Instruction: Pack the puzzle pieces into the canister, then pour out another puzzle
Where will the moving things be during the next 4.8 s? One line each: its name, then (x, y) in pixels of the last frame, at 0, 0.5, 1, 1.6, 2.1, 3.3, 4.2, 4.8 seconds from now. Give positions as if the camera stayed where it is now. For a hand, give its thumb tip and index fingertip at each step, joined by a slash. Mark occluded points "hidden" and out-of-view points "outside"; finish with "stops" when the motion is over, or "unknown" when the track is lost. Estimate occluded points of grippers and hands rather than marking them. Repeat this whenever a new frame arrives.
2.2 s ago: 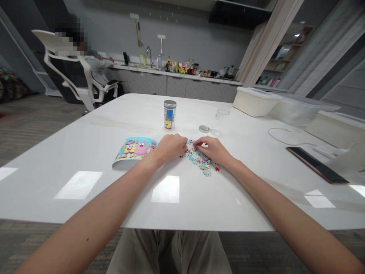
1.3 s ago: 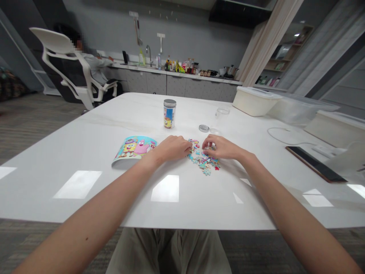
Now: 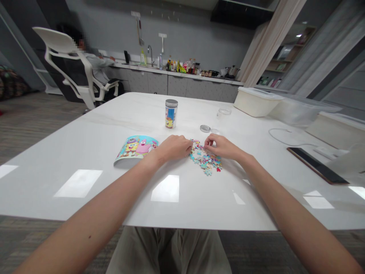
right hand: (206, 147)/(206, 148) (207, 153)/(207, 152) (206, 153)/(206, 150) (206, 148)/(202, 150) (214, 144)/(205, 142) (212, 144)/(205, 144) (209, 148)/(209, 148) (207, 147)/(206, 147)

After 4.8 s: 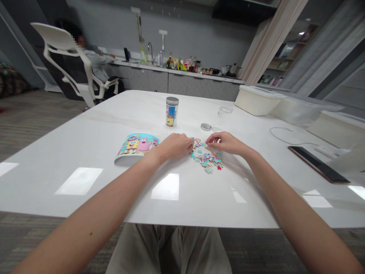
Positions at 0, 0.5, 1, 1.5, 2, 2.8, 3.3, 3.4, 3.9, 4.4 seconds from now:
left hand: (190, 146)/(188, 148) (191, 146)/(192, 144) (196, 146)/(194, 146) (183, 140)/(183, 140) (180, 137)/(179, 138) (177, 139)/(178, 140) (179, 140)/(179, 141) (178, 139)/(178, 141) (180, 140)/(181, 142) (182, 140)/(181, 142)
right hand: (208, 145)/(207, 146) (208, 144)/(207, 145) (201, 146)/(201, 147) (210, 145)/(207, 144) (206, 146)/(205, 148) (208, 148)/(203, 150) (206, 149)/(202, 151) (206, 149)/(203, 151) (205, 149)/(201, 149) (212, 140)/(210, 141)

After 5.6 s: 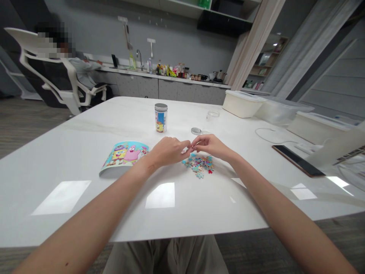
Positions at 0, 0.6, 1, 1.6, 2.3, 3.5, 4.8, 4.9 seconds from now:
left hand: (189, 149)/(185, 148) (177, 145)/(176, 147) (173, 144)/(172, 145) (169, 146)/(166, 149) (178, 144)/(177, 147) (179, 150)/(177, 151) (177, 150)/(174, 156) (178, 151)/(176, 156)
right hand: (192, 150)/(191, 148) (209, 150)/(212, 150) (207, 153)/(208, 152) (199, 148)/(197, 148) (191, 149)/(187, 148) (196, 153)/(188, 155) (198, 150)/(189, 151) (198, 150)/(189, 152)

